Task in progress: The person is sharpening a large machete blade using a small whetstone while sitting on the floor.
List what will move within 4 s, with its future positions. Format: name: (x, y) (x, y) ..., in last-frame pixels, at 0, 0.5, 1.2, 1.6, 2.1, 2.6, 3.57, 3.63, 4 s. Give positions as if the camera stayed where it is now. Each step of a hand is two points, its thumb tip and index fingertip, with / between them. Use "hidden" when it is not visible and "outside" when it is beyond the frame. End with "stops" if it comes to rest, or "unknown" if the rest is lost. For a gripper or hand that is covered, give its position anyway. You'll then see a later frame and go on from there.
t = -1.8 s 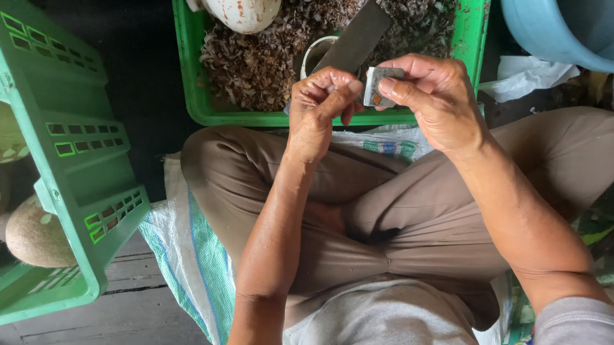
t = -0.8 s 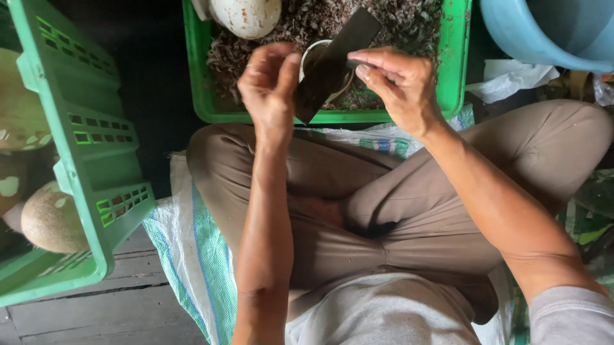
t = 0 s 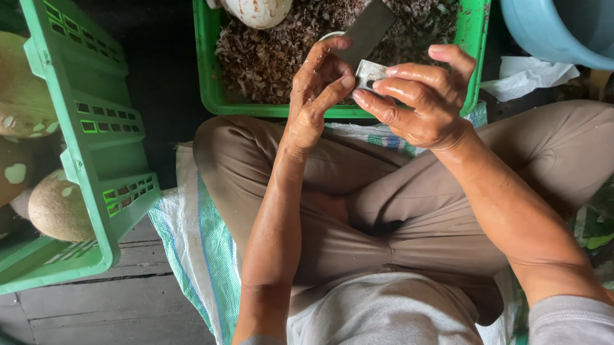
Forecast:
small square metal blade: (372, 78) (365, 82) hidden hidden hidden hidden (381, 37) (382, 36) (375, 45)
long dark whetstone: (356, 46) (356, 46) (352, 47) (341, 56) (345, 50) stops
left hand: (348, 85)/(348, 45) (346, 77)/(336, 43) (349, 84)/(317, 49) (336, 102)/(303, 57) (329, 98)/(307, 64) stops
right hand: (361, 84)/(361, 95) (357, 86)/(354, 92) (364, 45)/(364, 30) (362, 52)/(363, 19) (361, 73)/(336, 51) (357, 84)/(333, 67) (390, 42)/(386, 18) (389, 42)/(386, 18) (376, 44)/(384, 31)

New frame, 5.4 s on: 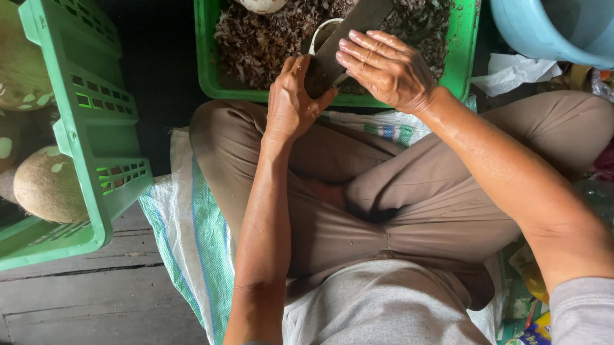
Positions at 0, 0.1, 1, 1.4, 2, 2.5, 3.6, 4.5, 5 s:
right hand: (350, 66)/(340, 54) (350, 66)/(339, 54) (377, 28)/(375, 14) (346, 92)/(332, 75) (344, 82)/(335, 74) (346, 93)/(330, 71) (351, 79)/(339, 66) unknown

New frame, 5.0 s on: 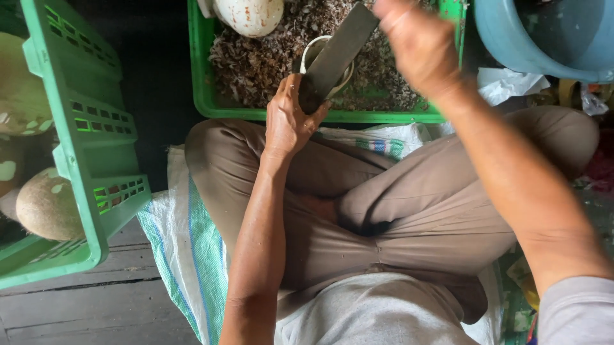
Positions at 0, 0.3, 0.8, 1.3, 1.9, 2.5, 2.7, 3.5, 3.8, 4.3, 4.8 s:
small square metal blade: hidden hidden hidden hidden hidden hidden (379, 54) (374, 62) (377, 64) (374, 70) (373, 78)
right hand: (366, 35)/(355, 31) (354, 60)/(347, 50) (335, 84)/(328, 78) (345, 84)/(335, 77) (338, 86)/(329, 84) (350, 85)/(341, 86) (391, 49)/(382, 37) (365, 77)/(370, 49) (363, 81)/(372, 56) (365, 71)/(369, 64) (379, 60)/(368, 67)

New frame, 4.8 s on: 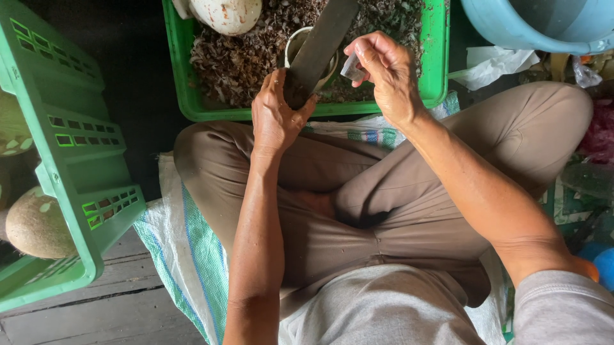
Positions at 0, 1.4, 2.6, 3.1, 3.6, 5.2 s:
small square metal blade: (354, 66) (329, 83) (343, 90) (345, 91) (313, 80) (365, 49)
left hand: (310, 100)/(291, 74) (348, 101)/(320, 72) (356, 115)/(337, 76) (357, 113)/(336, 81) (334, 90)/(302, 73) (297, 82)/(294, 85)
right hand: (358, 47)/(348, 55) (350, 68)/(329, 69) (351, 72)/(331, 71) (350, 68)/(331, 70) (352, 81)/(326, 67) (379, 51)/(379, 37)

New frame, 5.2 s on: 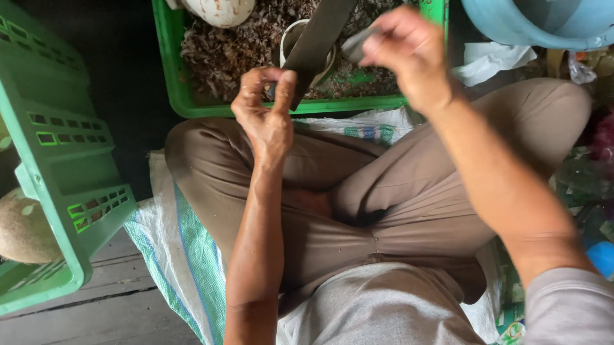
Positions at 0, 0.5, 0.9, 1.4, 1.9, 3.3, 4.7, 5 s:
small square metal blade: (359, 44) (343, 42) (332, 40) (318, 38) (311, 39) (311, 39) hidden hidden
long dark whetstone: (315, 43) (315, 43) (315, 43) (300, 45) (297, 45) (301, 42) stops
left hand: (289, 77)/(286, 81) (269, 62)/(266, 65) (278, 62)/(263, 60) (300, 73)/(270, 58) (310, 83)/(270, 55) (309, 90)/(271, 59) (300, 89)/(276, 72) (303, 88)/(277, 68)
right hand: (374, 46)/(374, 32) (529, 15)/(533, 5) (506, 11)/(500, 10) (320, 38)/(328, 25) outside (345, 2)/outside (320, 82)/(284, 65) (319, 75)/(285, 64)

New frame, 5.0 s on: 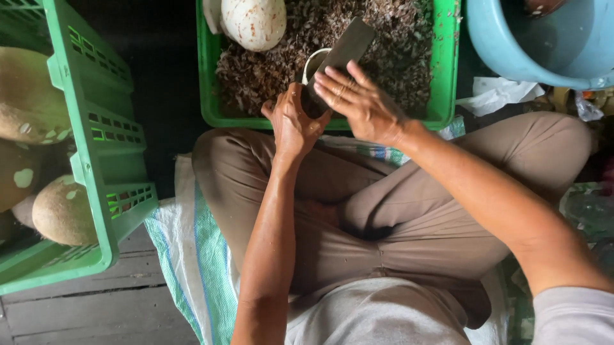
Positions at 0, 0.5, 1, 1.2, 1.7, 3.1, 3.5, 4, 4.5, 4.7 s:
long dark whetstone: (337, 68) (338, 66) (338, 76) (344, 80) (344, 83) (345, 73) stops
left hand: (331, 110)/(309, 90) (331, 108)/(310, 92) (356, 117)/(307, 70) (342, 111)/(323, 82) (300, 68)/(317, 27) (339, 117)/(321, 86) (339, 117)/(321, 86) (338, 118)/(321, 88) (342, 115)/(318, 88) (354, 114)/(321, 99)
right hand: (346, 99)/(317, 88) (339, 77)/(324, 62) (368, 68)/(339, 43) (371, 71)/(344, 49) (373, 74)/(345, 52) (354, 88)/(328, 81) (355, 90)/(336, 82) (366, 62)/(364, 39) (356, 67)/(361, 51) (355, 68)/(358, 51)

